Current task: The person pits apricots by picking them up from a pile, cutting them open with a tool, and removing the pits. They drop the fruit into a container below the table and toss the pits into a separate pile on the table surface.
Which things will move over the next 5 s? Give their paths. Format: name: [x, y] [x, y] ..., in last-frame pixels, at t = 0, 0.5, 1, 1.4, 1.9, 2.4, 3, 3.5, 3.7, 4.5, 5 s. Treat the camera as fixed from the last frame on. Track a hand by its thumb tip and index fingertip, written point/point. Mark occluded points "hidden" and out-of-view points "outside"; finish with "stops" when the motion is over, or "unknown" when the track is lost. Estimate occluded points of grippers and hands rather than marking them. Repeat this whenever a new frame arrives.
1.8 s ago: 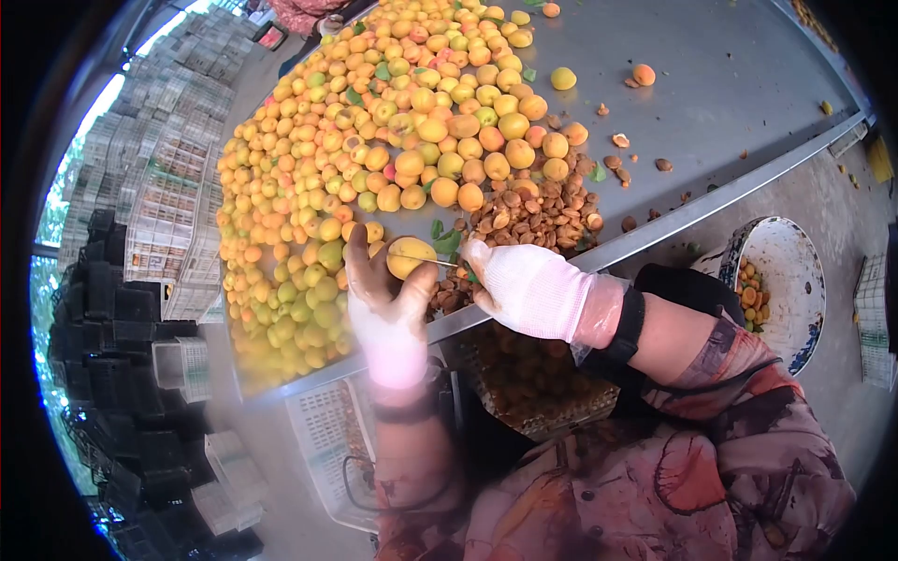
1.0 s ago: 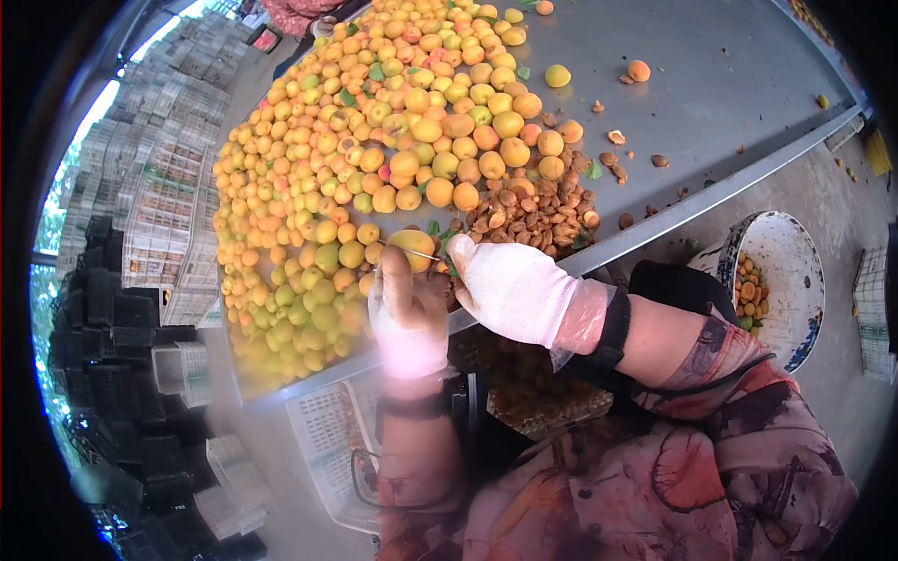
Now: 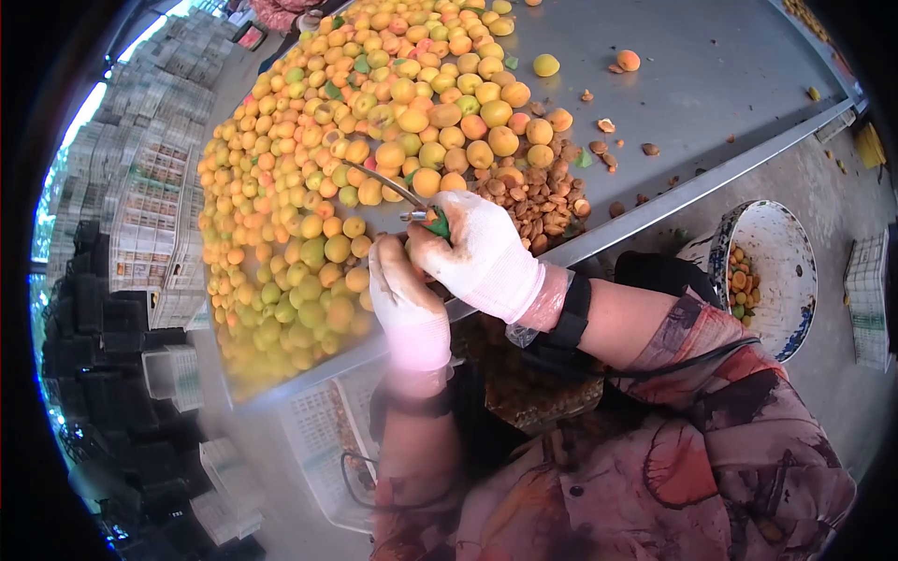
curved knife with green handle: [425, 212] [431, 226] [436, 227] [437, 235] [456, 176] [437, 192] [431, 218] [415, 263] [409, 257] [424, 286] [455, 155]
yellow apricot with orange blush: [410, 252] [395, 246] [409, 240] [410, 249] [411, 240] [427, 248] [426, 265] [425, 278] [417, 297] [372, 314] [420, 293]
left hand: [420, 247]/[402, 238] [353, 240]/[401, 226] [386, 239]/[410, 220] [398, 247]/[411, 227] [362, 244]/[404, 214] [414, 236]/[410, 234] [400, 240]/[426, 235] [383, 258]/[415, 248] [385, 256]/[431, 243] [332, 278]/[383, 286] [362, 258]/[428, 265]
right hand: [422, 232]/[436, 234] [435, 250]/[449, 233] [444, 251]/[458, 232] [445, 261]/[455, 241] [446, 210]/[432, 201] [422, 210]/[430, 215] [420, 233]/[438, 236] [404, 285]/[423, 269] [396, 275]/[423, 264] [420, 313]/[421, 306] [417, 163]/[419, 214]

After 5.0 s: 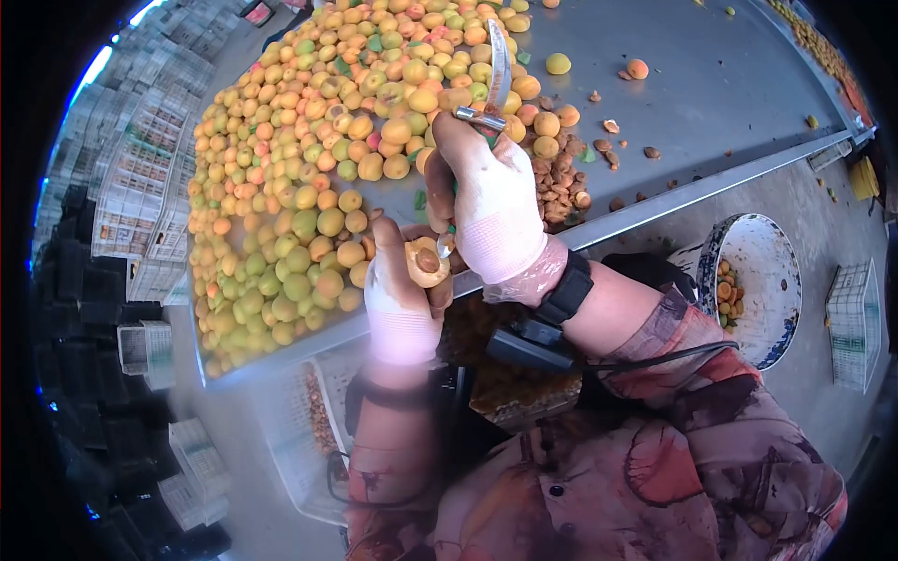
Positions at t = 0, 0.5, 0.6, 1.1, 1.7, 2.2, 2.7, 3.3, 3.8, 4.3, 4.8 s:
curved knife with green handle: [487, 119] [516, 107] [519, 107] [440, 139] [428, 133] [438, 174] [460, 146] [442, 154] [435, 195] [436, 208] [444, 199]
yellow apricot with orange blush: [425, 262] [446, 241] [448, 241] [429, 226] [409, 209] [414, 217] hidden hidden hidden hidden hidden
yellow apricot: [370, 167] [370, 167] [370, 167] [370, 167] [370, 167] [370, 167] [368, 165] [361, 191] [399, 217] stops
left hand: [369, 219]/[434, 236] [413, 202]/[434, 210] [405, 203]/[452, 216] [418, 214]/[449, 205] [376, 187]/[407, 182] [415, 216]/[390, 191] [378, 166]/[366, 157] [336, 166]/[365, 158] [382, 201]/[405, 187] [398, 208]/[425, 207] [415, 219]/[412, 191]
right hand: [448, 123]/[442, 173] [484, 109]/[482, 142] [486, 108]/[485, 141] [406, 154]/[400, 168] [411, 150]/[415, 145] [429, 215]/[430, 200] [469, 171]/[483, 162] [449, 178]/[456, 173] [443, 223]/[459, 203] [447, 232]/[459, 209] [459, 242]/[454, 261]

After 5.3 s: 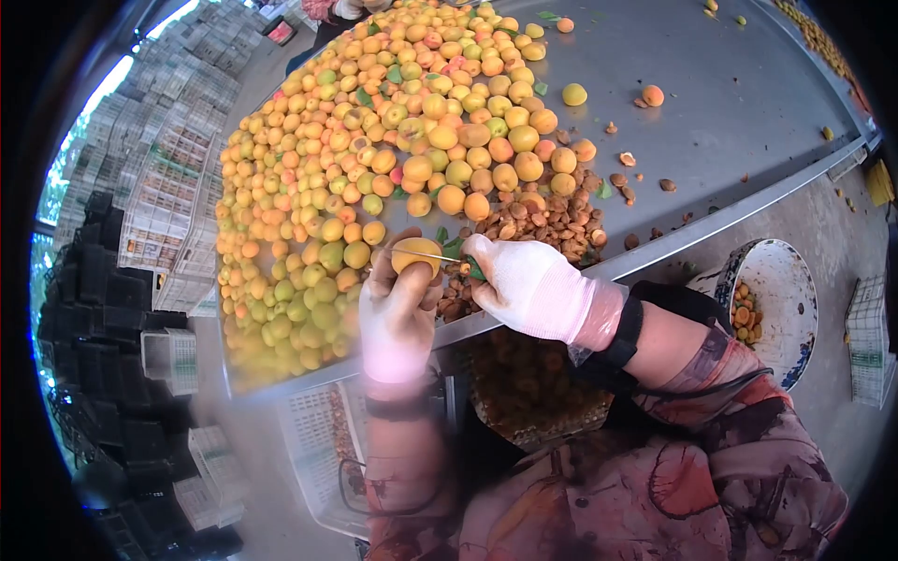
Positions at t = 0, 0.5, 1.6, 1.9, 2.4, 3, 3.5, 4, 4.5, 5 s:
curved knife with green handle: [463, 264] [458, 266] [459, 277] [460, 209] [448, 271] [482, 229] [499, 187] [518, 156] [477, 173] [453, 167]
yellow apricot: [417, 258] [401, 253] [331, 249] [437, 251] [430, 275] [423, 299] [447, 303] [478, 291] [473, 288] [469, 285]
left hand: [419, 270]/[414, 233] [413, 259]/[389, 223] [302, 258]/[332, 227] [412, 246]/[423, 231] [459, 274]/[450, 262] [382, 266]/[431, 273] [430, 266]/[451, 271] [427, 252]/[469, 257] [444, 244]/[469, 233] [446, 237]/[464, 234]
right hand: [475, 286]/[480, 264] [474, 291]/[481, 263] [482, 285]/[487, 271] [451, 233]/[461, 227] [447, 286]/[467, 267] [471, 254]/[465, 268] [473, 219]/[452, 229] [490, 177]/[468, 177] [458, 198]/[439, 192] [437, 206]/[420, 195]

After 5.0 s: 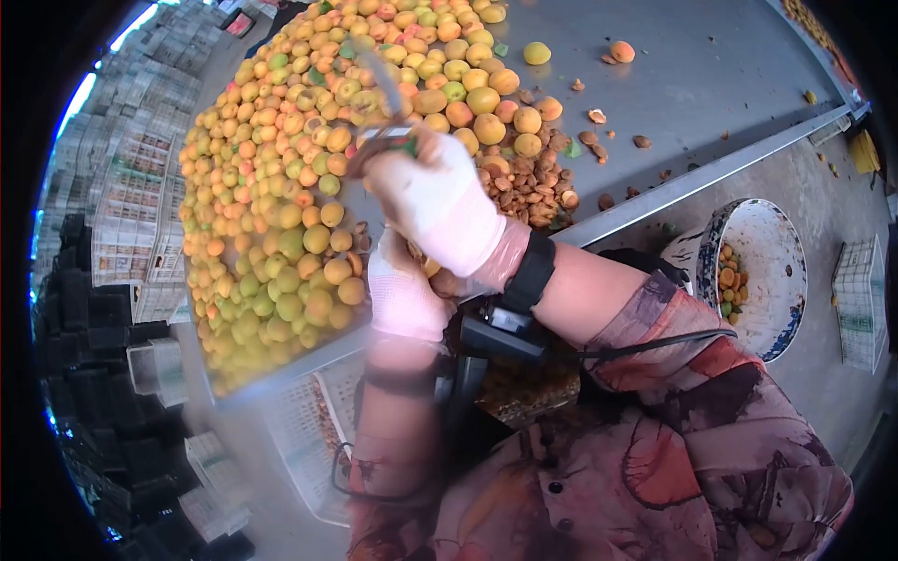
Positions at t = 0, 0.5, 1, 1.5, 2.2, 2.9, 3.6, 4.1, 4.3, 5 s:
curved knife with green handle: [396, 132] [403, 179] [437, 173] [460, 136] [420, 213] [415, 214] [426, 233] [420, 236] [420, 233] [412, 239]
yellow apricot: [428, 261] [430, 275] [431, 290] hidden hidden hidden hidden hidden hidden hidden
yellow-orange apricot: [371, 142] [371, 142] [371, 142] [370, 132] [387, 228] [382, 232] [375, 231] [376, 231] [368, 224] [357, 225]
left hand: [400, 211]/[420, 206] [403, 216]/[375, 191] [432, 293]/[431, 267] [378, 144]/[358, 123] [350, 231]/[379, 199] [384, 238]/[383, 207] [358, 237]/[370, 208] [380, 236]/[357, 203] [347, 224]/[361, 203] [320, 232]/[353, 201]
right hand: [380, 177]/[362, 168] [389, 212]/[412, 191] [448, 199]/[459, 177] [458, 161]/[479, 147] [421, 240]/[440, 222] [421, 244]/[432, 230] [438, 260]/[444, 235] [438, 262]/[439, 228] [433, 259]/[439, 230] [427, 261]/[434, 231]

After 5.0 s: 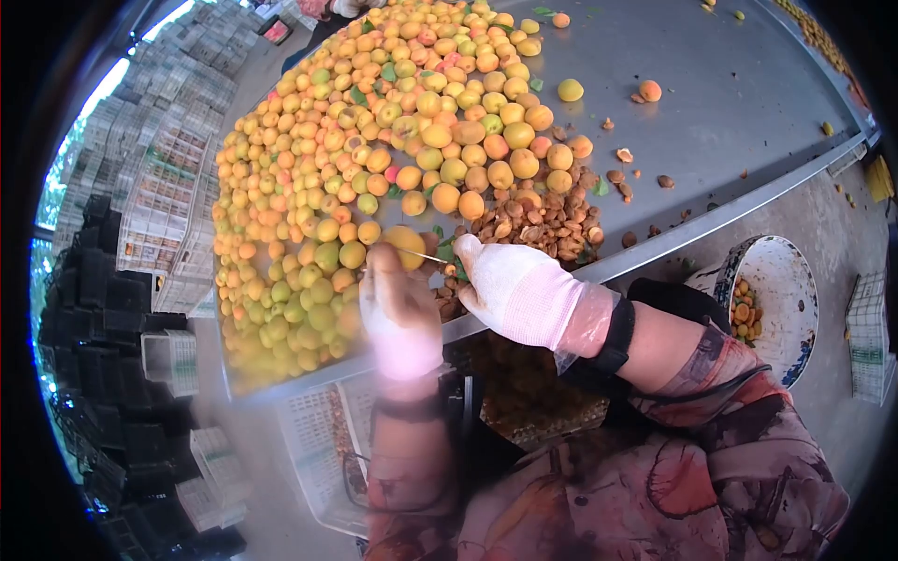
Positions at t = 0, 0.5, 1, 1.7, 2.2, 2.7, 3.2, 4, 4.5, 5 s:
curved knife with green handle: [450, 265] [460, 215] [445, 267] [508, 160] [527, 151] [513, 142] [505, 147] [531, 129] [479, 216] [470, 218]
yellow-orange apricot: [403, 248] [440, 259] [437, 292] [458, 295] [479, 284] [454, 252] [460, 267] hidden hidden hidden
orange apricot: [445, 198] [445, 198] [445, 198] [445, 198] [445, 198] [445, 198] [445, 198] [450, 195] [435, 247] [431, 256]
left hand: [370, 252]/[399, 225] [410, 245]/[434, 229] [468, 287]/[432, 255] [398, 253]/[462, 270] [423, 241]/[483, 262] [402, 224]/[456, 231] [406, 230]/[451, 238] [452, 211]/[448, 175] [434, 254]/[428, 224] [434, 270]/[423, 233]
right hand: [463, 286]/[471, 259] [446, 240]/[460, 237] [439, 280]/[442, 258] [477, 186]/[466, 212] [476, 198]/[478, 189] [489, 149]/[477, 183] [482, 149]/[476, 183] [515, 148]/[514, 155] [481, 244]/[482, 233] [457, 246]/[458, 238]

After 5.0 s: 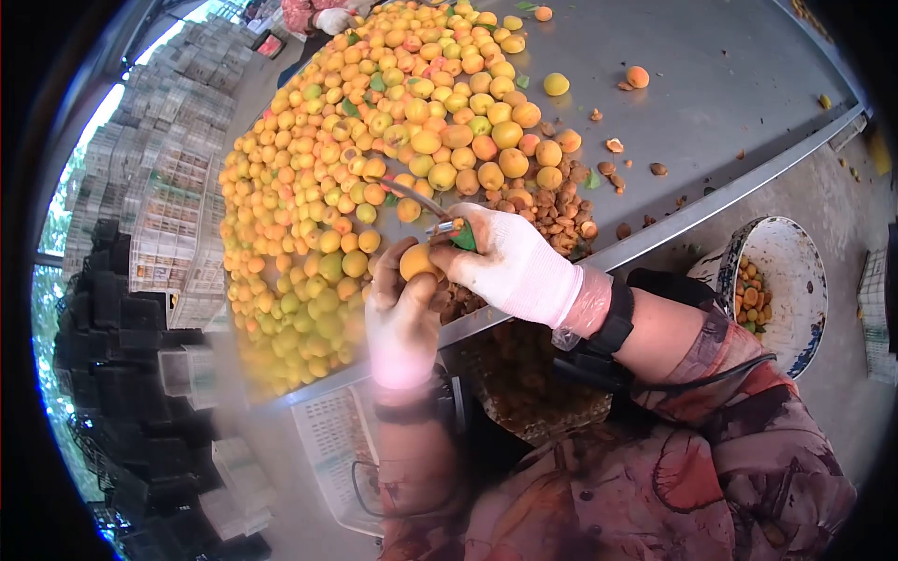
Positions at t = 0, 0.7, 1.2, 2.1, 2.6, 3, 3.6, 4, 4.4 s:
curved knife with green handle: [450, 226] [449, 239] [449, 248] [447, 262] [451, 268] [443, 267] [439, 274] [445, 281] [451, 289]
orange apricot: [420, 264] [402, 255] [421, 259] [393, 267] [407, 268] [402, 262] [399, 264] [394, 267] [334, 272]
left hand: [420, 278]/[411, 242] [379, 263]/[396, 237] [405, 267]/[422, 238] [369, 275]/[399, 249] [420, 277]/[394, 247] [402, 266]/[400, 241] [366, 260]/[396, 239] [371, 265]/[393, 242] [305, 282]/[336, 252]
right hand: [439, 254]/[442, 245] [456, 263]/[453, 227] [456, 271]/[463, 245] [454, 286]/[454, 264] [466, 288]/[467, 262] [453, 294]/[463, 270] [451, 297]/[460, 273] unknown

